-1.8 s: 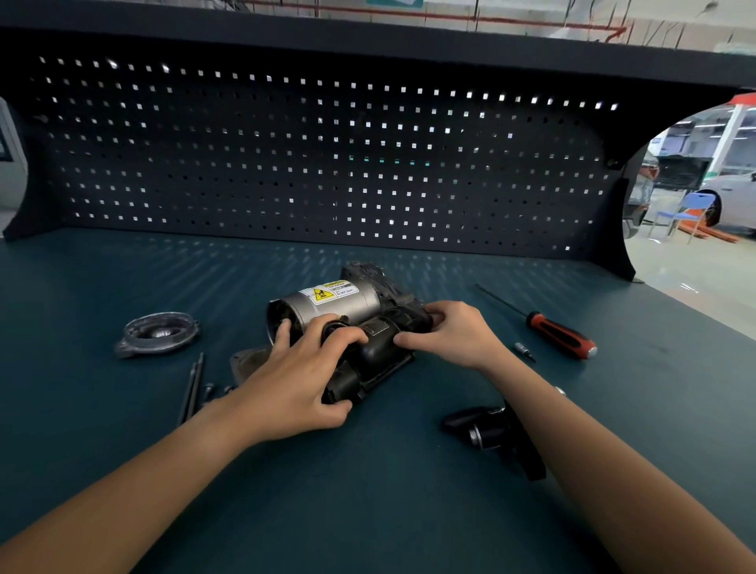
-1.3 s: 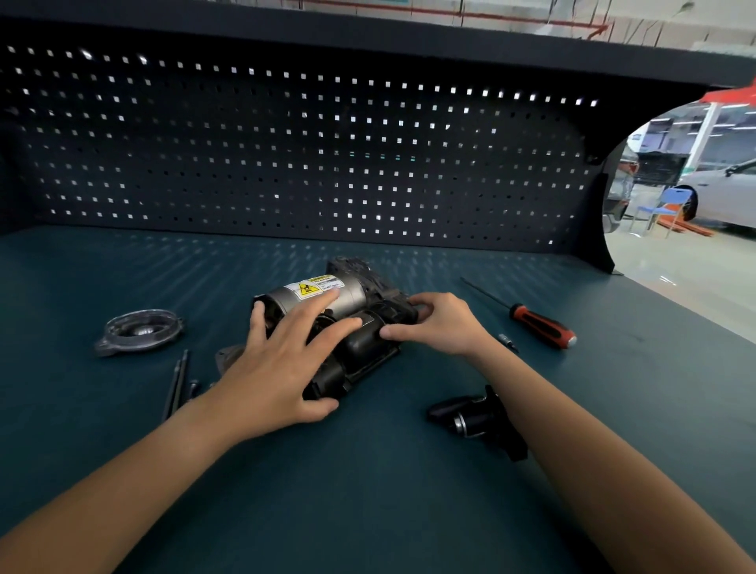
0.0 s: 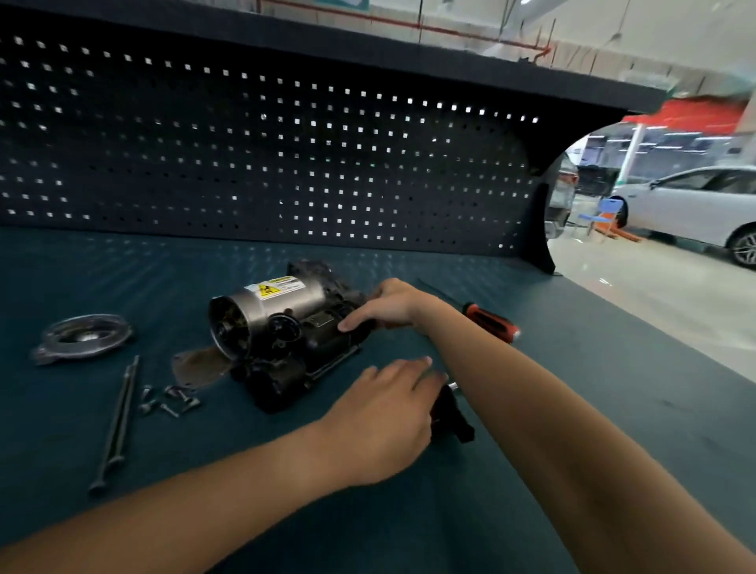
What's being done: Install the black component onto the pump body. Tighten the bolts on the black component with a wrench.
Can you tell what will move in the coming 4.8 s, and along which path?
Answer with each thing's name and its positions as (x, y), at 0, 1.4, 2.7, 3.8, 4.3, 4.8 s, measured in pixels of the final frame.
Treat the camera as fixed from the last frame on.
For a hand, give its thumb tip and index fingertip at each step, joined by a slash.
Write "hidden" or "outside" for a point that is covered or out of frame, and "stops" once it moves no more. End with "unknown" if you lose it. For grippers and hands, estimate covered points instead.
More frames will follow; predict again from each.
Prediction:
ratchet wrench with black handle and socket extension: (451, 387) (404, 386) (208, 408) (262, 430) (294, 441) (275, 433)
left hand: (427, 405)/(443, 363) (423, 416)/(440, 374) (227, 316)/(227, 319) (259, 342)/(267, 340) (264, 377)/(270, 379) (264, 356)/(273, 358)
right hand: (334, 322)/(365, 309) (340, 322)/(364, 305) (347, 326)/(344, 317) (358, 311)/(344, 311) stops

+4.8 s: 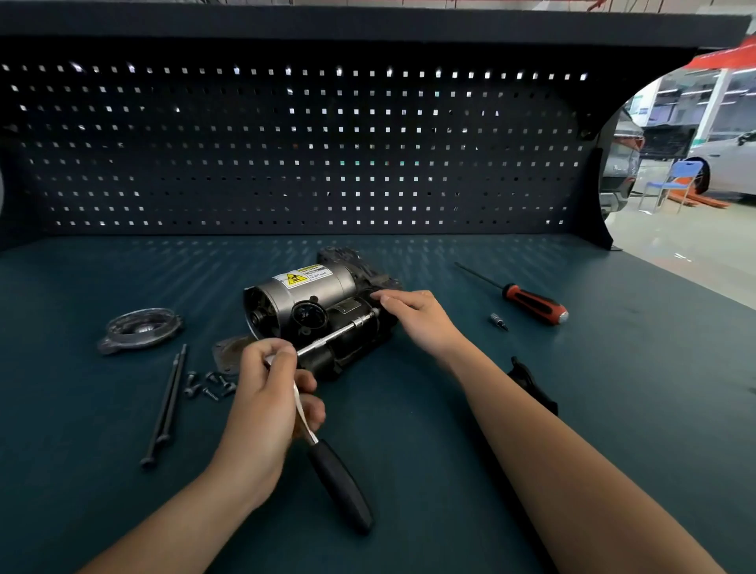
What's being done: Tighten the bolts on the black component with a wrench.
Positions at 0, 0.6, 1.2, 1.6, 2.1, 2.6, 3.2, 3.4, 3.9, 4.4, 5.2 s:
ratchet wrench with black handle and socket extension: (301, 418) (301, 364) (295, 406) (306, 410) (260, 330) (319, 396) (316, 387) (303, 343) (315, 373) (308, 386) (257, 318)
left hand: (288, 343)/(295, 344) (277, 325)/(280, 348) (279, 413)/(305, 317) (322, 384)/(300, 368) (285, 329)/(285, 355) (320, 388)/(298, 361) (303, 397)/(311, 369) (306, 355)/(302, 348) (314, 378)/(302, 353) (298, 358)/(288, 354) (287, 324)/(292, 340)
right hand: (385, 300)/(370, 297) (384, 315)/(376, 290) (369, 332)/(356, 313) (363, 325)/(357, 311) (343, 328)/(344, 362) (331, 324)/(322, 344) (328, 329)/(321, 344) (325, 326)/(312, 348) (319, 329)/(316, 350) (320, 335)/(313, 348) (322, 322)/(308, 350)

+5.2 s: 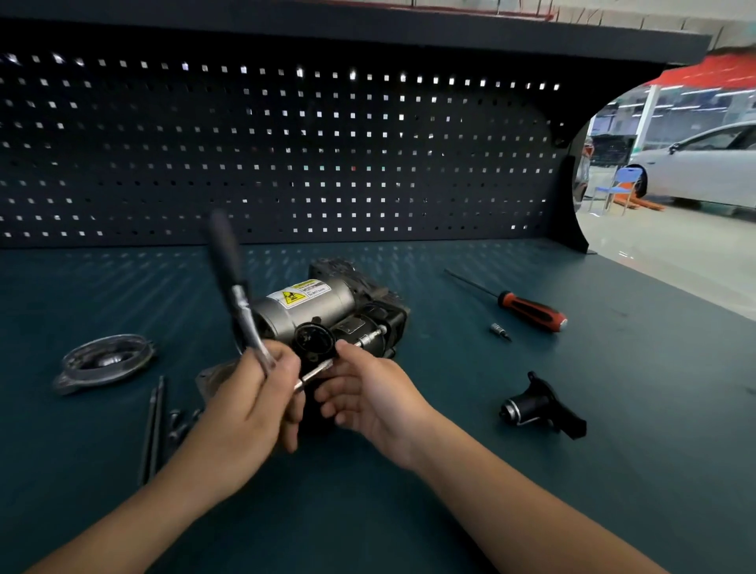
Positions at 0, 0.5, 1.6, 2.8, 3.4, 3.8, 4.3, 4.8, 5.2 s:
ratchet wrench with black handle and socket extension: (257, 346) (314, 382) (313, 434) (320, 383) (323, 424) (318, 383) (250, 371) (252, 363) (323, 435)
left hand: (295, 352)/(302, 370) (313, 379)/(313, 388) (309, 422)/(312, 403) (313, 380)/(341, 344) (327, 413)/(355, 376) (315, 398)/(334, 383) (297, 387)/(294, 397) (295, 372)/(295, 393) (322, 430)/(315, 414)
right hand: (329, 345)/(316, 378) (334, 348)/(322, 380) (338, 350)/(334, 369) (341, 340)/(337, 367) (339, 347)/(335, 370) (337, 355)/(335, 373) (328, 365)/(325, 380) (328, 358)/(324, 377) (325, 360)/(321, 378)

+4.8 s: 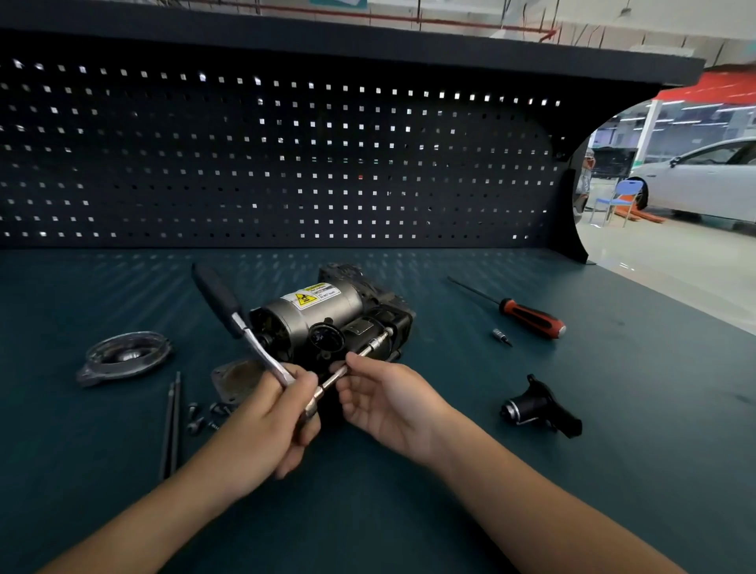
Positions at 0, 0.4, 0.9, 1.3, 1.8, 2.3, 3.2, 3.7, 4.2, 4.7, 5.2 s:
ratchet wrench with black handle and socket extension: (268, 360) (333, 429) (327, 441) (271, 369) (271, 360) (281, 345) (324, 432) (278, 371) (293, 362) (307, 358) (325, 365)
left hand: (309, 369)/(308, 389) (333, 425)/(327, 409) (307, 459)/(318, 405) (312, 380)/(310, 397) (308, 365)/(309, 389) (311, 359)/(314, 374) (305, 446)/(323, 393) (320, 381)/(327, 397) (320, 375)/(321, 379) (325, 382)/(313, 388) (329, 384)/(323, 398)

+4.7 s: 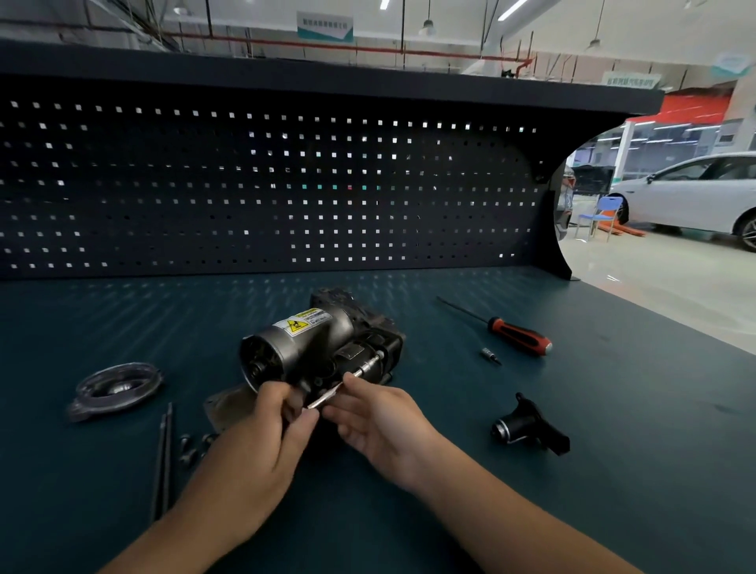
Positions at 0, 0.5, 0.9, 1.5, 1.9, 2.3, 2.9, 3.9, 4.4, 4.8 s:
ratchet wrench with black handle and socket extension: (300, 385) (317, 390) (286, 383) (258, 390) (269, 388) (322, 464) (339, 458) (268, 397) (341, 453) (261, 408)
left hand: (318, 408)/(306, 414) (322, 409)/(316, 424) (312, 402)/(308, 407) (301, 393)/(302, 412) (302, 384)/(310, 397) (319, 439)/(313, 420) (324, 464)/(334, 409) (311, 386)/(329, 431) (341, 431)/(334, 394) (321, 394)/(339, 433)
right hand: (335, 378)/(325, 386) (332, 374)/(321, 389) (336, 385)/(328, 390) (336, 390)/(328, 395) (336, 385)/(327, 393) (329, 382)/(324, 393) (332, 381)/(327, 392) (340, 380)/(327, 388) (335, 379)/(330, 394) (339, 380)/(340, 388)

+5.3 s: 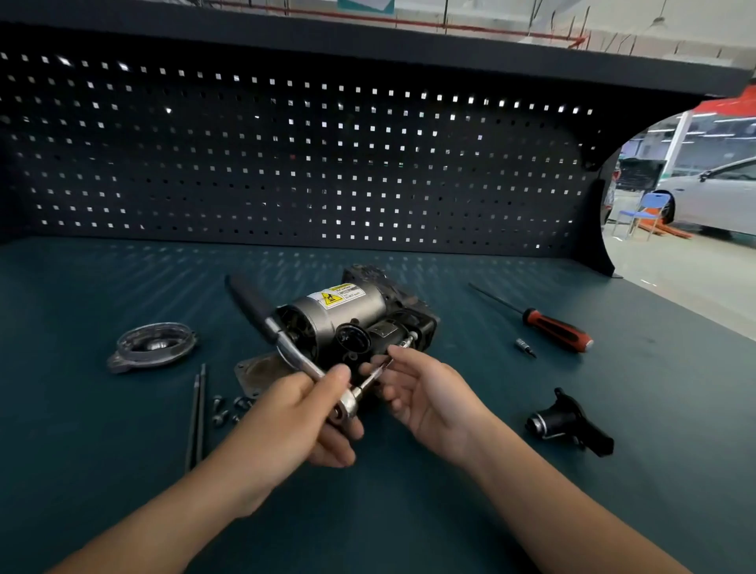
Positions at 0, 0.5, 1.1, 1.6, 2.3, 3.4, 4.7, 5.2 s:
ratchet wrench with black handle and socket extension: (304, 363) (379, 417) (369, 442) (371, 415) (363, 450) (288, 356) (303, 358) (306, 351)
left hand: (345, 358)/(353, 390) (369, 426)/(371, 394) (352, 463)/(373, 387) (358, 416)/(366, 385) (346, 479)/(369, 412) (322, 355)/(333, 360) (344, 361)/(348, 379) (330, 350)/(336, 363)
right hand: (378, 352)/(369, 362) (375, 351)/(368, 362) (367, 358)/(362, 367) (361, 361)/(360, 375) (356, 363)/(347, 380) (361, 370)/(352, 373) (368, 355)/(354, 367) (367, 356)/(355, 368)

